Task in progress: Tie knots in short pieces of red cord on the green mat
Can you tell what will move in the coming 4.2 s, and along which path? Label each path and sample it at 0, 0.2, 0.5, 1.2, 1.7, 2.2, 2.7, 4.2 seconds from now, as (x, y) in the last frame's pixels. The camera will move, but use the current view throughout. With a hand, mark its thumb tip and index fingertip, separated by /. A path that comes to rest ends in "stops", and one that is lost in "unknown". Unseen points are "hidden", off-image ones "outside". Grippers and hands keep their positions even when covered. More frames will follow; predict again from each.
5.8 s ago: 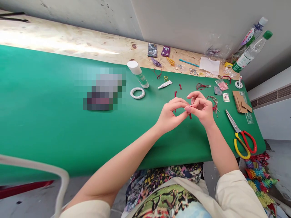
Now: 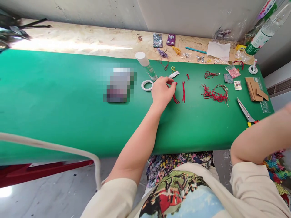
long thin red cord: hidden hidden (208, 92) (205, 89) (197, 97) (201, 95) (199, 97) (195, 99)
left hand: (173, 83)/(174, 83) (173, 84)/(174, 83) (173, 84)/(175, 84) (194, 85)/(194, 90) (195, 90)/(189, 89) (185, 79)/(179, 79) (199, 91)/(193, 92) (199, 93)/(194, 94)

